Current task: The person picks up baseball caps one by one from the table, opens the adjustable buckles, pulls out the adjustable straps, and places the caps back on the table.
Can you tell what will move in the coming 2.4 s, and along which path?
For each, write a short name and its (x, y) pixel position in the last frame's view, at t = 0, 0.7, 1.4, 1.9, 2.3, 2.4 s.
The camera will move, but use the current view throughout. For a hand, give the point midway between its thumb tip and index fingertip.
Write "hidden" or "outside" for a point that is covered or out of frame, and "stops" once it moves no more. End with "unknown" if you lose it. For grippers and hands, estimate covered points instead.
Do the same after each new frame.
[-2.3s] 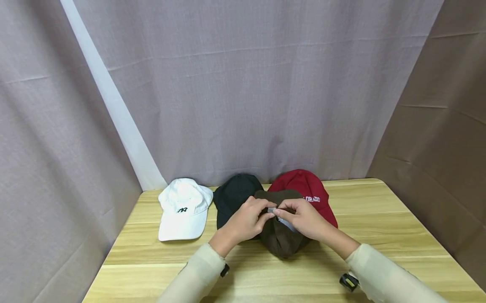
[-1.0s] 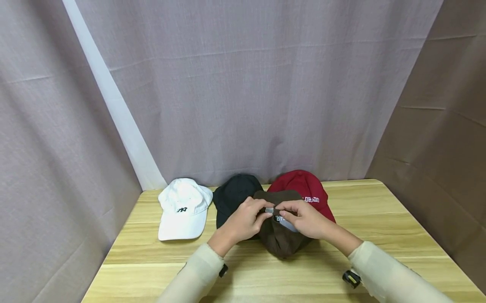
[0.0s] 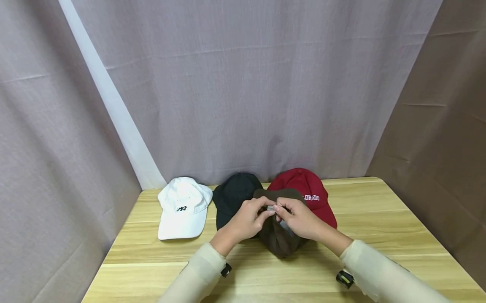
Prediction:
left hand: (283, 209) (282, 208) (274, 205) (264, 204) (259, 205) (258, 206)
right hand: (283, 212) (288, 215) (293, 208) (310, 203) (308, 214) (307, 214)

